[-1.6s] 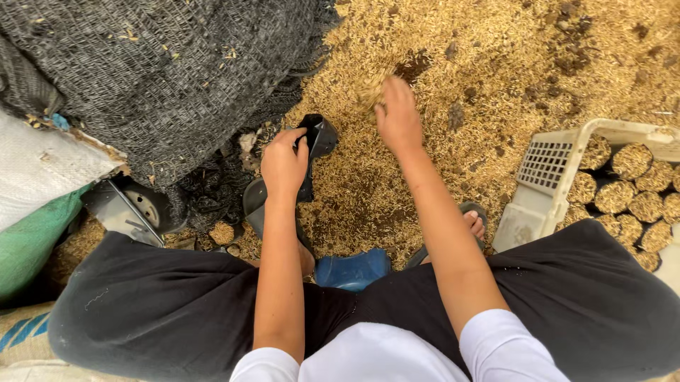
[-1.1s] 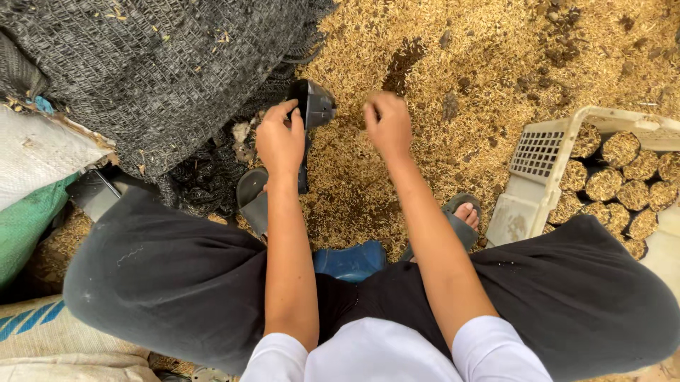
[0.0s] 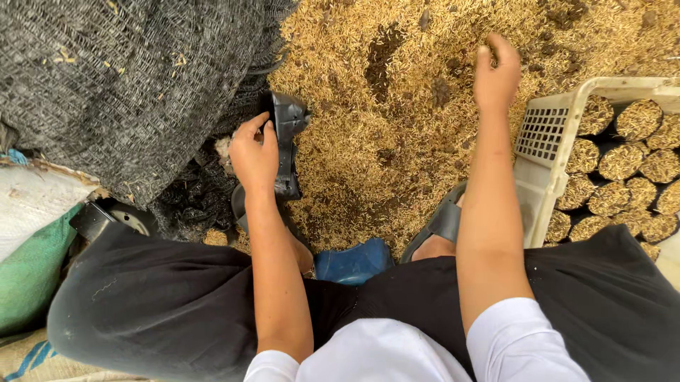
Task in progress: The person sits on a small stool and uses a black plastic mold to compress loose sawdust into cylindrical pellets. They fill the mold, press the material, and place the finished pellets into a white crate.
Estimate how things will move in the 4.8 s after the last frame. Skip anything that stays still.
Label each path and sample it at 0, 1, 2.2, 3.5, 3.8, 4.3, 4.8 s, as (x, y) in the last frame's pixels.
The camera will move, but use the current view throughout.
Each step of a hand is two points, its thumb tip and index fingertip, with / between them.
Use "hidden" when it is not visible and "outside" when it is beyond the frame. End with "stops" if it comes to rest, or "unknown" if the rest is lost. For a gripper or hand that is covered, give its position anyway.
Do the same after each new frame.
small black plastic planting bag (mold): (286, 115) (294, 123) (315, 127) (305, 150) (319, 146) (365, 153) (358, 157)
left hand: (268, 124)/(264, 114) (277, 133)/(274, 124) (297, 139)/(296, 129) (288, 161)/(287, 147) (303, 160)/(308, 135) (348, 160)/(355, 141) (355, 172)/(355, 146)
right hand: (478, 46)/(485, 30) (429, 106)/(436, 94) (447, 138)/(460, 121) (342, 187)/(341, 162) (376, 160)/(389, 125) (386, 180)/(384, 158) (358, 156)/(364, 135)

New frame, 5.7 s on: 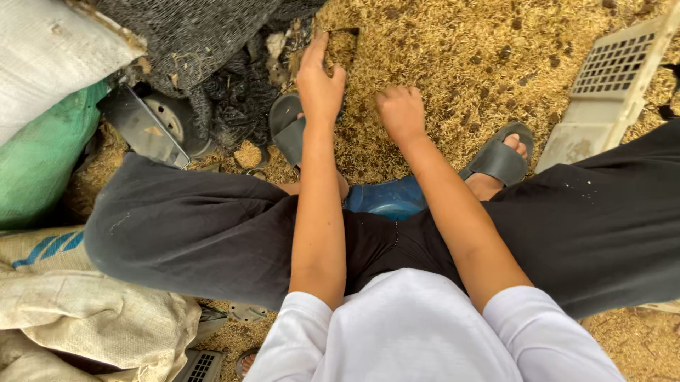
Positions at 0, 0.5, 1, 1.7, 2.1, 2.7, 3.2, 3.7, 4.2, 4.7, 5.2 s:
small black plastic planting bag (mold): (339, 51) (347, 49) (362, 54) (395, 78) (384, 77) (388, 73) stops
left hand: (336, 63)/(321, 33) (343, 62)/(331, 29) (353, 67)/(348, 36) (380, 87)/(384, 61) (373, 86)/(372, 59) (381, 76)/(384, 61) (388, 97)/(389, 91) (382, 82)/(382, 78) (347, 45)/(350, 45) (182, 50)/(153, 46) (325, 24)/(316, 3)
right hand: (379, 113)/(379, 105) (382, 98)/(386, 97) (362, 123)/(354, 107) (444, 73)/(447, 61) (451, 76)/(439, 68) (439, 80)/(430, 75) (430, 96)/(431, 90) (444, 80)/(440, 85) (425, 77)/(418, 76) (431, 76)/(424, 85) (424, 91)/(423, 84)

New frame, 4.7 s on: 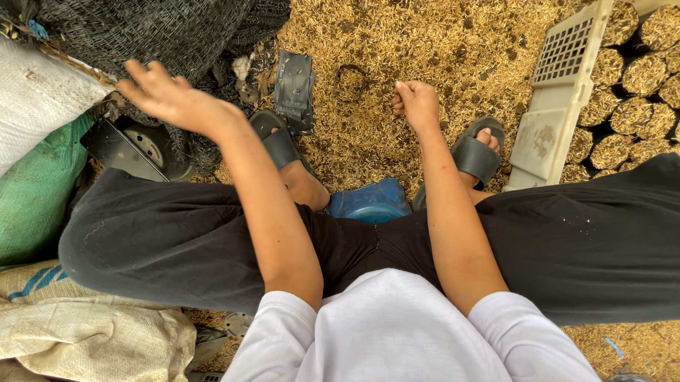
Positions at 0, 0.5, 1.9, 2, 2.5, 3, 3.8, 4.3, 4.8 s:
left hand: (152, 82)/(126, 80) (287, 44)/(276, 26) (333, 78)/(323, 74) (331, 77)/(321, 72) (324, 66)/(301, 48) (326, 69)/(304, 52) (326, 71)/(306, 56) (329, 73)/(311, 60) (317, 76)/(301, 65)
right hand: (396, 81)/(391, 90) (392, 96)/(390, 89) (379, 116)/(396, 125) (380, 117)/(397, 124) (381, 114)/(400, 122) (387, 105)/(400, 120) (399, 95)/(399, 106) (394, 127)/(433, 117) (382, 102)/(412, 67)

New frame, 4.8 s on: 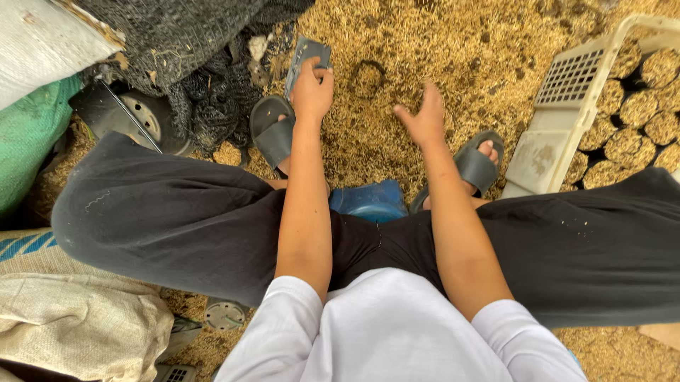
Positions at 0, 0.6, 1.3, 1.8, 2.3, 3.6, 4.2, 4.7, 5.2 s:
small black plastic planting bag (mold): (368, 77) (366, 82) (369, 90) (367, 86) (370, 87) (363, 87) (372, 95) (361, 102) (369, 106)
left hand: (330, 68)/(315, 55) (358, 81)/(347, 56) (358, 82)/(350, 73) (357, 71)/(350, 58) (361, 72)/(356, 59) (354, 68)/(357, 63) (360, 85)/(344, 70) (350, 97)/(335, 82) (357, 97)/(344, 91)
right hand: (391, 103)/(425, 72) (397, 131)/(389, 117) (388, 80)/(394, 65) (384, 139)/(393, 125) (375, 89)/(377, 86) (351, 110)/(357, 80) (387, 106)/(389, 100) (364, 123)/(374, 86) (388, 98)/(388, 89)

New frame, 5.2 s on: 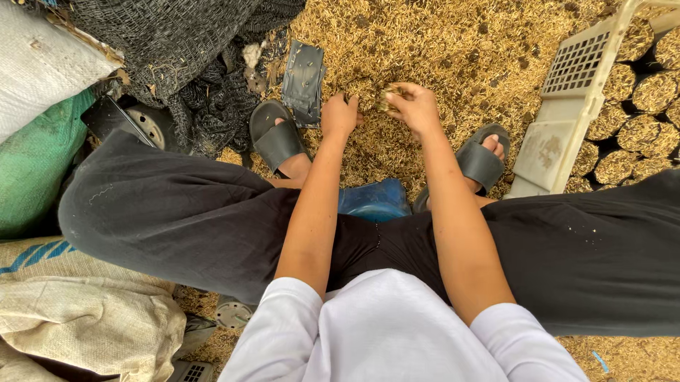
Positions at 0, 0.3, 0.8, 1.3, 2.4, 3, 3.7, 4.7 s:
small black plastic planting bag (mold): (365, 104) (363, 96) (360, 101) (367, 107) (369, 108) (361, 104) (352, 100) (359, 100)
left hand: (355, 96)/(343, 90) (352, 95)/(347, 109) (364, 80)/(367, 71) (364, 88)/(366, 86) (358, 90)/(359, 80) (352, 93)/(351, 87) (337, 93)/(334, 86) (345, 98)/(339, 91)
right hand: (386, 95)/(386, 86) (382, 92)/(380, 77) (349, 142)/(363, 93) (356, 144)/(365, 94) (382, 127)/(384, 125) (368, 96)/(372, 84) (388, 126)/(395, 120) (381, 128)/(386, 115)

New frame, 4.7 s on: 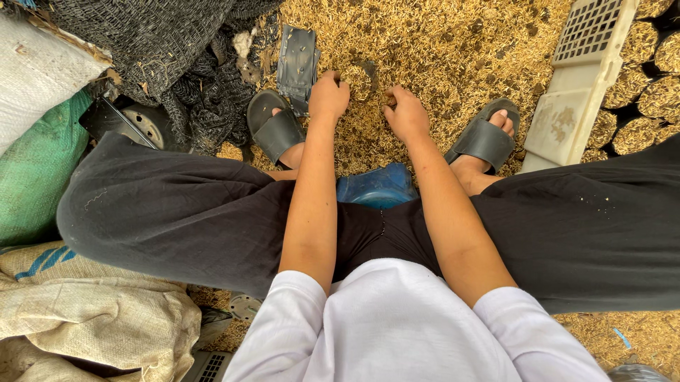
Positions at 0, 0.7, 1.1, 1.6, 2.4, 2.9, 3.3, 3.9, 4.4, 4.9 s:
small black plastic planting bag (mold): (359, 81) (360, 82) (354, 91) (367, 91) (369, 92) (356, 94) (362, 105) (370, 87) (370, 80) (366, 84)
left hand: (344, 79)/(338, 73) (363, 71)/(356, 59) (343, 60)/(350, 59) (367, 66)/(369, 63) (365, 73)/(364, 69) (339, 56)/(348, 78) (360, 83)/(356, 97) (349, 52)/(346, 67) (349, 55)/(361, 59) (366, 51)/(376, 55)
right hand: (384, 108)/(388, 95) (430, 45)/(446, 24) (361, 127)/(356, 86) (374, 107)/(368, 82) (373, 123)/(368, 89) (371, 119)/(366, 88) (375, 126)/(364, 94) (399, 74)/(408, 67) (381, 94)/(385, 78) (367, 111)/(369, 71)

